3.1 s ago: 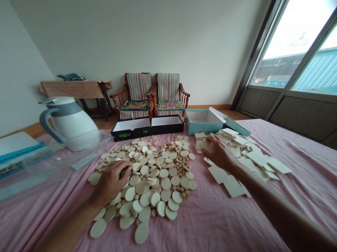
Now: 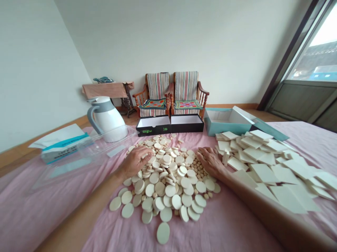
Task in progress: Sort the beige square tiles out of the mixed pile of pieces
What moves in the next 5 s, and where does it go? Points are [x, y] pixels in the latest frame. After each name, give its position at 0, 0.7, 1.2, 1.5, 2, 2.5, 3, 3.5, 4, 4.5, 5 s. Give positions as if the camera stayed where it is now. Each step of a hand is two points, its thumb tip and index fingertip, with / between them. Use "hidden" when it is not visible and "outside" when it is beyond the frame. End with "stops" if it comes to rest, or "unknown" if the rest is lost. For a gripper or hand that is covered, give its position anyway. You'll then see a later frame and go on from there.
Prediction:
pile of beige square tiles: [266, 165] [266, 165] [266, 165] [273, 163] [272, 162] [259, 159] stops
pile of wooden discs and beads: [166, 178] [164, 178] [164, 178] [164, 178] [164, 178] [164, 178] [167, 185] [167, 186] [166, 190] stops
left hand: [153, 155]/[154, 155] [147, 152]/[149, 152] [147, 153]/[148, 154] [146, 153]/[148, 154] [147, 154]/[148, 155] [148, 141]/[151, 141] [161, 138]/[160, 135] [157, 140]/[158, 145] [164, 149]/[165, 152] [154, 141]/[155, 146] [163, 150]/[164, 153]
right hand: [198, 153]/[197, 151] [210, 159]/[208, 151] [226, 162]/[226, 154] [224, 147]/[223, 140] [218, 151]/[213, 149] [191, 145]/[189, 143] [158, 137]/[157, 140] [157, 140]/[163, 147] [167, 151]/[166, 153] [176, 140]/[174, 143] [171, 146]/[168, 147]

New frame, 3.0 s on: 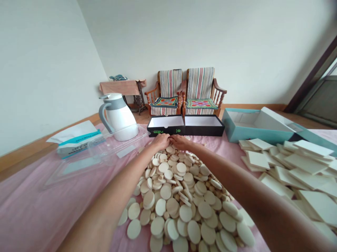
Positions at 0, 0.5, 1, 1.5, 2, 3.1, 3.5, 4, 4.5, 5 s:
pile of wooden discs and beads: [179, 196] [179, 198] [179, 204] [178, 203] [177, 205] [170, 200] [169, 202] [163, 199] [159, 199] [153, 193]
left hand: [173, 140]/[172, 136] [169, 143]/[170, 148] [178, 155]/[178, 158] [166, 145]/[167, 149] [176, 156]/[177, 158] outside/[233, 237] [203, 214]/[205, 205] [164, 188]/[167, 182] [149, 167]/[154, 157] outside/[210, 248]
right hand: [171, 139]/[169, 142] [170, 143]/[175, 151] [182, 158]/[179, 159] [193, 146]/[189, 148] [185, 151]/[182, 152] [223, 187]/[212, 172] [204, 176]/[197, 166] [166, 164]/[162, 159] [176, 150]/[173, 146] [192, 170]/[196, 150]

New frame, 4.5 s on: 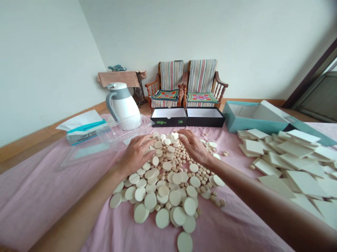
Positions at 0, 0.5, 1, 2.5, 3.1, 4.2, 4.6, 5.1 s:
pile of wooden discs and beads: [166, 176] [160, 173] [157, 174] [153, 175] [153, 169] [151, 175] stops
handful of wooden beads: [195, 168] [195, 168] [195, 168] [195, 168] [195, 168] [191, 154] [188, 150] [145, 139]
left hand: [156, 151]/[159, 142] [201, 236]/[209, 210] [182, 188]/[188, 179] [163, 155]/[149, 132] [195, 205]/[200, 196] [191, 165]/[193, 152] [185, 155]/[189, 147] [149, 144]/[152, 134]
right hand: [180, 136]/[177, 133] [193, 155]/[197, 139] [188, 156]/[190, 143] [169, 142]/[165, 136] [220, 189]/[212, 156] [194, 165]/[189, 146] [188, 159]/[183, 144] [149, 147]/[142, 132]

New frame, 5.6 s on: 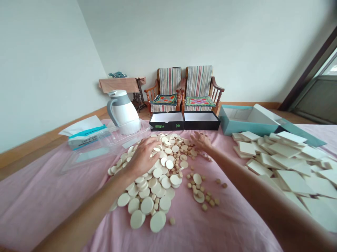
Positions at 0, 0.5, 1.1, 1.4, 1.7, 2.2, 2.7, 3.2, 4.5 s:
pile of wooden discs and beads: [150, 175] [150, 174] [151, 174] [151, 174] [150, 173] [151, 173] [152, 173] [152, 164] [142, 175]
left hand: [159, 151]/[163, 145] [168, 158]/[170, 147] [167, 158]/[171, 151] [165, 158]/[169, 153] [166, 160]/[170, 156] [165, 159]/[169, 155] [166, 161]/[171, 158] [170, 170]/[173, 163] [166, 170]/[173, 168]
right hand: [191, 136]/[191, 135] [165, 147]/[162, 144] [243, 162]/[236, 164] [214, 152]/[212, 149] [176, 158]/[179, 148] [220, 202]/[219, 166] [176, 177]/[176, 156] [185, 158]/[185, 146] [175, 166]/[176, 153]

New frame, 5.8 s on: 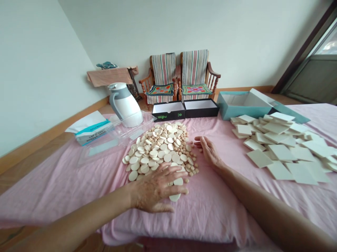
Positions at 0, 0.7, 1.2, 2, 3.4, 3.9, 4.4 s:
left hand: [175, 211]/[188, 192] [166, 162]/[165, 154] [164, 183]/[164, 164] [168, 151]/[169, 147] [166, 156]/[168, 152] [163, 153]/[165, 145] [159, 151]/[159, 137]
right hand: [202, 136]/[195, 140] [190, 182]/[186, 164] [177, 179]/[176, 158] [184, 154]/[181, 143] [157, 124]/[161, 123] [160, 132]/[163, 133] [167, 121]/[167, 124]

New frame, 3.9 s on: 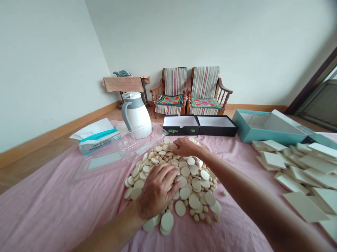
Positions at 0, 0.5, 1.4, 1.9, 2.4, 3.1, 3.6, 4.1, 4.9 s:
left hand: [179, 182]/[182, 172] [174, 179]/[177, 162] [174, 178]/[177, 161] [179, 179]/[181, 169] [179, 180]/[179, 161] [180, 180]/[182, 167] stops
right hand: [172, 150]/[175, 150] [182, 139]/[181, 142] [178, 153]/[174, 153] [204, 147]/[199, 145] [194, 157]/[190, 156] [203, 154]/[199, 152] [225, 159]/[222, 159] [231, 161]/[227, 159] [224, 162]/[221, 161]

